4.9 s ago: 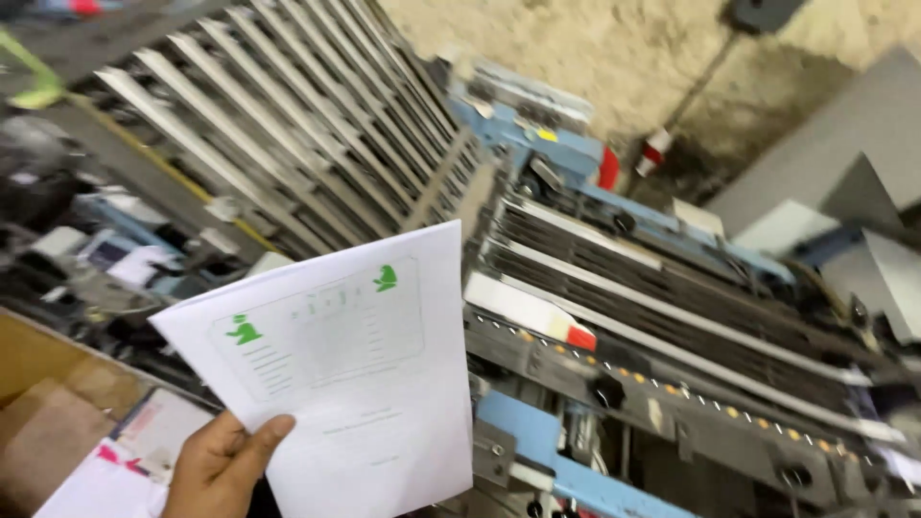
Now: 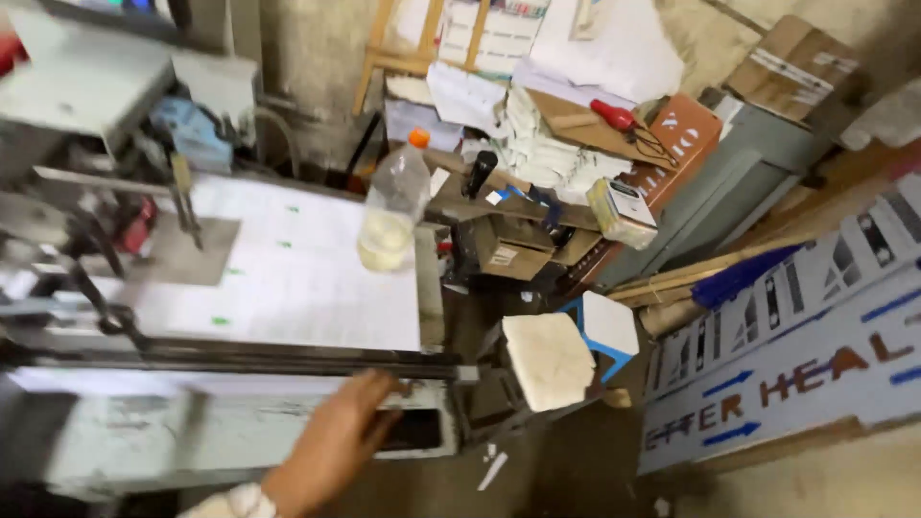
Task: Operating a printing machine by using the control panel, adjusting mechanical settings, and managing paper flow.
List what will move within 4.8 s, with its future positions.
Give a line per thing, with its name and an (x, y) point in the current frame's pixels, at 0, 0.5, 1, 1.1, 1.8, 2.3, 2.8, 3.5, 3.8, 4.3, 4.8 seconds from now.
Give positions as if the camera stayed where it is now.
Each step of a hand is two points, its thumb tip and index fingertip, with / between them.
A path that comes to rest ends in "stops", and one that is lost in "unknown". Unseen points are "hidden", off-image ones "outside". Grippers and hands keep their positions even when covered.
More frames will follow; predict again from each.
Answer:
clear plastic bottle with orange cap: (393, 204) (393, 204) (393, 204) (393, 204) (486, 210) (453, 278) stops
white sheet with green print: (281, 268) (281, 268) (281, 268) (281, 268) (281, 268) (281, 268) (281, 268) (304, 269) (309, 263) (316, 258) (333, 253)
left hand: (400, 418)/(408, 406) (412, 325)/(404, 303) (388, 322)/(386, 309) (393, 324)/(385, 300) (403, 317)/(401, 293) (410, 310)/(403, 288) (416, 312)/(411, 280) (429, 308)/(418, 280) (429, 309)/(419, 280) (425, 313)/(414, 281) (415, 320)/(412, 284)

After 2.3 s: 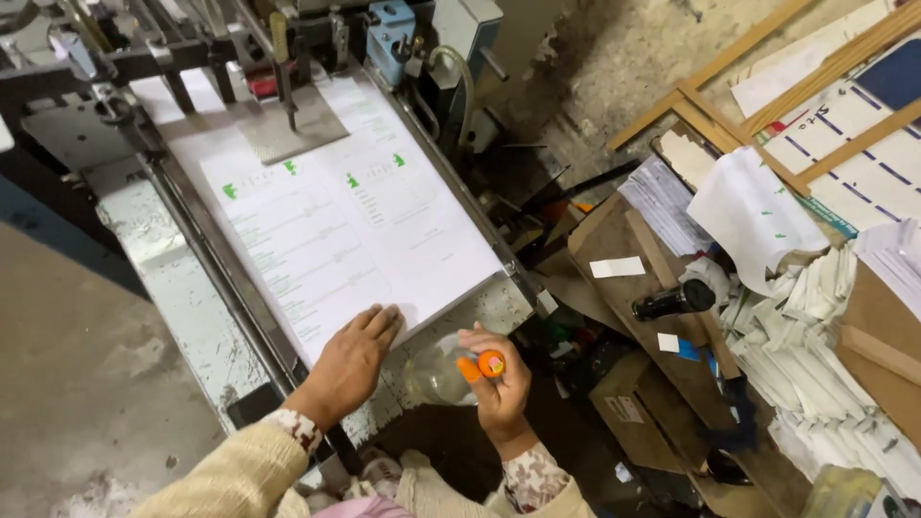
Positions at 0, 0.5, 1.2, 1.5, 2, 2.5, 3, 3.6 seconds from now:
clear plastic bottle with orange cap: (449, 370) (447, 369) (447, 369) (447, 369) (447, 369) (447, 369) (454, 374) (429, 231)
white sheet with green print: (331, 219) (331, 219) (333, 213) (334, 211) (333, 210) (334, 216) outside hidden
left hand: (371, 350)/(398, 323) (369, 358)/(412, 323) (395, 369)/(422, 332) (392, 369)/(422, 332) (387, 369)/(417, 328) (374, 364)/(413, 328) stops
right hand: (460, 362)/(468, 353) (468, 292)/(509, 249) (440, 287)/(510, 235) (439, 294)/(506, 235) (432, 291)/(499, 237) (505, 351)/(491, 283) (468, 365)/(476, 359) (437, 180)/(452, 177)

